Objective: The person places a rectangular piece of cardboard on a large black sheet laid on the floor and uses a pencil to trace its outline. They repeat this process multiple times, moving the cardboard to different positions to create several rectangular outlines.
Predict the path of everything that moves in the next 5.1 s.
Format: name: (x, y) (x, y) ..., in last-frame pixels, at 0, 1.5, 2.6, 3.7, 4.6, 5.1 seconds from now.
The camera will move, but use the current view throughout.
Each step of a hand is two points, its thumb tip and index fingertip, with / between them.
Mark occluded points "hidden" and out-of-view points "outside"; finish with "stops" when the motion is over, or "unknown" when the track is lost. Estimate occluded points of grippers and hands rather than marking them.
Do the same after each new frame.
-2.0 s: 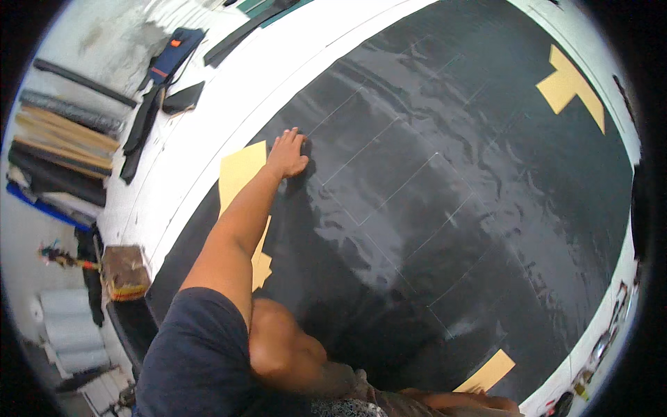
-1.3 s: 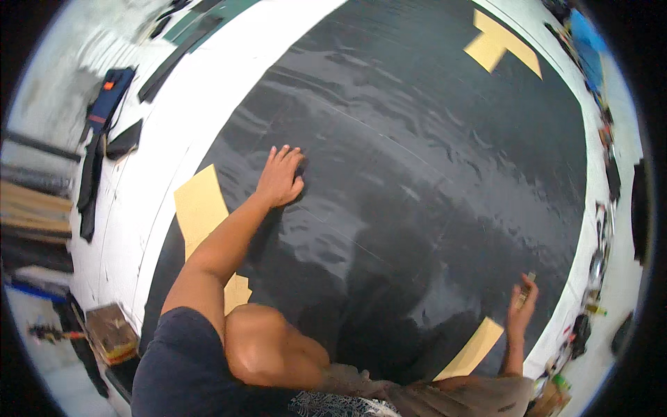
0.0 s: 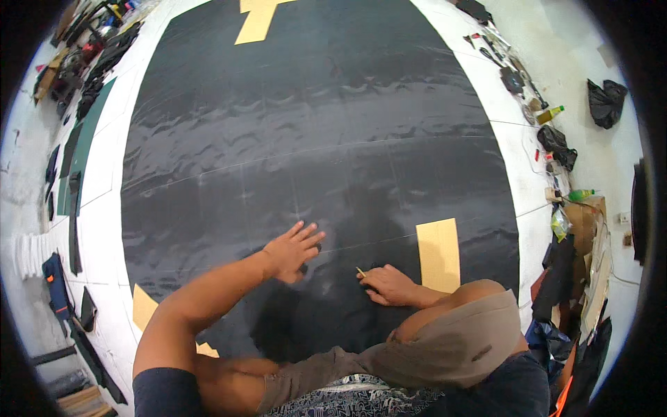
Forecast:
rectangular yellow cardboard template: (177, 341) (177, 341) (177, 341) (202, 350) (174, 321) (209, 297)
narrow yellow cardboard rectangle: (439, 254) (439, 254) (303, 75) (301, 40) stops
thin yellowish pencil: (362, 273) (493, 198) (339, 75) (371, 102) (269, 202) (313, 215)
left hand: (299, 272)/(311, 248) (175, 284)/(170, 274) (226, 324)/(217, 318) (216, 359)/(206, 375) (161, 314)/(155, 305) (197, 272)/(181, 258)
right hand: (370, 293)/(364, 282) (472, 204)/(477, 197) (332, 95)/(328, 79) (371, 125)/(368, 114) (279, 233)/(278, 212) (325, 242)/(327, 227)

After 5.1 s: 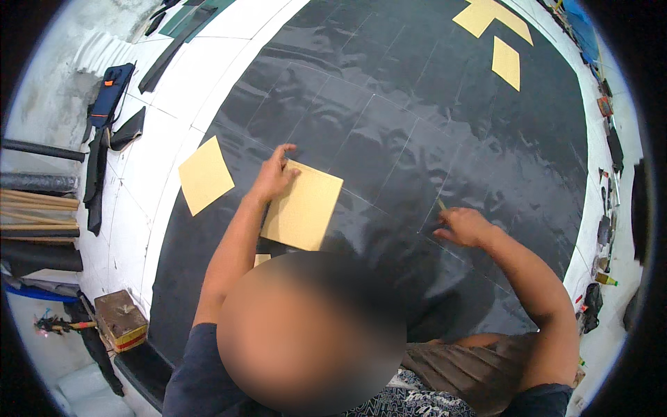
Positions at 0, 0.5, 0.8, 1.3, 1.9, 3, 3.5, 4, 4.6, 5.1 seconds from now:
rectangular yellow cardboard template: (303, 204) (285, 199) (286, 196) (280, 197) (276, 198) (410, 232) (444, 212) (459, 208) (452, 203) (464, 177)
large squarish yellow cardboard piece: (205, 175) (205, 175) (205, 175) (205, 175) (205, 175) (205, 175) (201, 176) (221, 217) (256, 299) hidden
stack of small yellow cardboard pieces: (262, 260) (262, 260) (262, 260) (262, 260) (262, 260) (262, 260) (262, 260) (229, 280) (266, 351) hidden
thin yellowish pencil: (442, 205) (491, 200) (499, 198) (496, 202) hidden hidden hidden hidden hidden hidden
left hand: (298, 171)/(290, 147) (298, 208)/(290, 186) (299, 206)/(291, 184) (295, 207)/(288, 184) (262, 193)/(247, 176) (393, 229)/(394, 214) (254, 187)/(229, 170) (267, 268)/(233, 234) (285, 347)/(268, 323) (261, 211)/(253, 194)
right hand: (436, 234)/(442, 223) (483, 225)/(488, 216) (490, 221)/(495, 213) (489, 226)/(495, 217) (613, 236)/(612, 233) (444, 250)/(442, 237) (477, 225)/(475, 226) (492, 218)/(490, 216) (486, 212)/(484, 213) (487, 203)/(491, 209)

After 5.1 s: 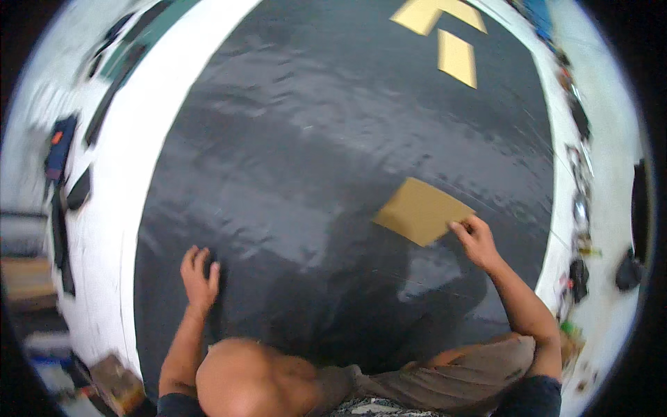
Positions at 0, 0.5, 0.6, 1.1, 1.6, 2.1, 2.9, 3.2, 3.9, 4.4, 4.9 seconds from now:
rectangular yellow cardboard template: (423, 212) (470, 243) (474, 241) (477, 285) (385, 406) outside (223, 390) (221, 383) (206, 263) (205, 246) (205, 246)
large squarish yellow cardboard piece: hidden hidden hidden hidden (251, 375) (251, 375) (251, 375) (251, 375) (251, 375) (285, 356) (265, 370)
thin yellowish pencil: hidden hidden hidden hidden outside outside hidden hidden (182, 279) hidden hidden
left hand: (219, 269)/(207, 253) (277, 177)/(274, 151) (277, 176)/(273, 150) (278, 168)/(271, 142) (290, 149)/(282, 127) (303, 147)/(304, 122) (142, 155)/(158, 142) (181, 166)/(200, 157) (197, 205)/(217, 201) (193, 200)/(213, 196) (191, 200)/(212, 194)
right hand: (453, 226)/(458, 230) (505, 263)/(495, 252) (506, 264)/(496, 258) (479, 320)/(488, 321) outside (216, 415)/(216, 416) (208, 383)/(210, 383) (205, 378)/(204, 375) (180, 270)/(181, 272) (289, 354)/(303, 375) (263, 376)/(278, 399)

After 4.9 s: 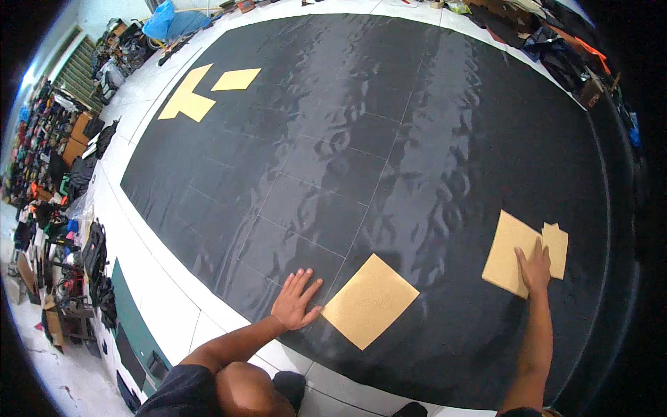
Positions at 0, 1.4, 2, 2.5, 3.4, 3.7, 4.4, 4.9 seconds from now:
rectangular yellow cardboard template: (370, 301) (361, 336) stops
large squarish yellow cardboard piece: (512, 254) (506, 325) stops
left hand: (321, 308)/(319, 279) (321, 335)/(329, 316) (317, 335)/(326, 311) (313, 336)/(323, 311) (313, 337)/(323, 310) (312, 335)/(321, 309) (316, 336)/(335, 319) (342, 350)/(355, 325)
right hand: (518, 252)/(541, 239) (355, 363)/(375, 349) (372, 360)/(396, 344) (371, 359)/(395, 344) (373, 359)/(395, 343) (372, 360)/(394, 343) (373, 362)/(394, 345) (392, 345)/(401, 340)

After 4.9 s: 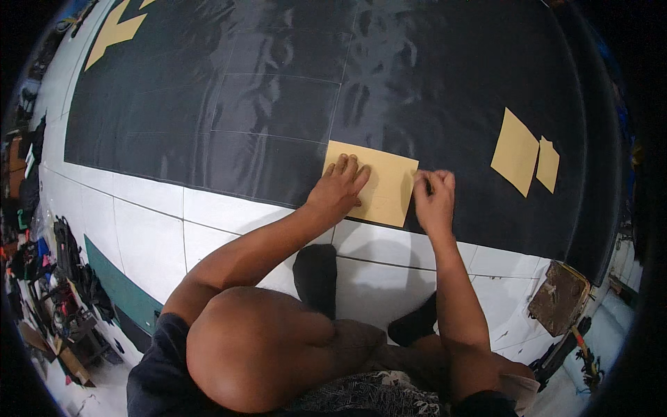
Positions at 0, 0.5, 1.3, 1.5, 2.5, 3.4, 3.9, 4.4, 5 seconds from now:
thin yellowish pencil: (427, 186) (340, 123) (388, 133) (371, 136) (344, 147) (424, 165) (401, 236) (344, 224) (346, 220)
left hand: (358, 203)/(364, 167) (355, 203)/(363, 168) (358, 204)/(368, 167) (358, 204)/(367, 168) (358, 202)/(361, 166) (352, 205)/(379, 169) (355, 204)/(384, 166) (347, 189)/(384, 169) (345, 196)/(386, 169)
right hand: (414, 178)/(419, 174) (362, 139)/(363, 137) (387, 121)/(387, 112) (367, 139)/(370, 118) (342, 144)/(339, 140) (427, 166)/(424, 162) (403, 246)/(403, 233) (339, 227)/(336, 219) (342, 223)/(340, 213)

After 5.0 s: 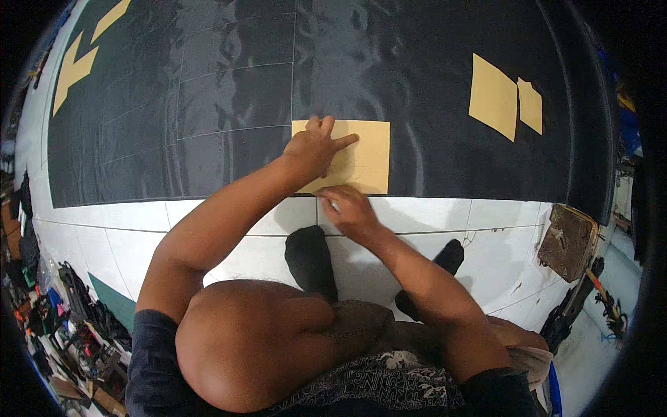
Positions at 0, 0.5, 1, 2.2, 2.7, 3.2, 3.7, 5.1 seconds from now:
rectangular yellow cardboard template: (341, 157) (345, 144) (345, 95) (341, 86) (341, 89) stops
thin yellowish pencil: (326, 198) (419, 180) (376, 114) (413, 102) (412, 101) (412, 101) (347, 52) (396, 61)
left hand: (321, 174)/(357, 138) (327, 165)/(333, 120) (342, 136)/(337, 112) (344, 129)/(340, 108) (344, 131)/(338, 109) (344, 113)/(342, 85) (344, 115)/(335, 76) (336, 113)/(358, 73)
right hand: (322, 202)/(319, 192) (410, 184)/(405, 177) (373, 132)/(371, 115) (390, 114)/(401, 98) (390, 117)/(401, 101) (389, 115)/(403, 96) (338, 47)/(334, 50) (394, 57)/(394, 60)

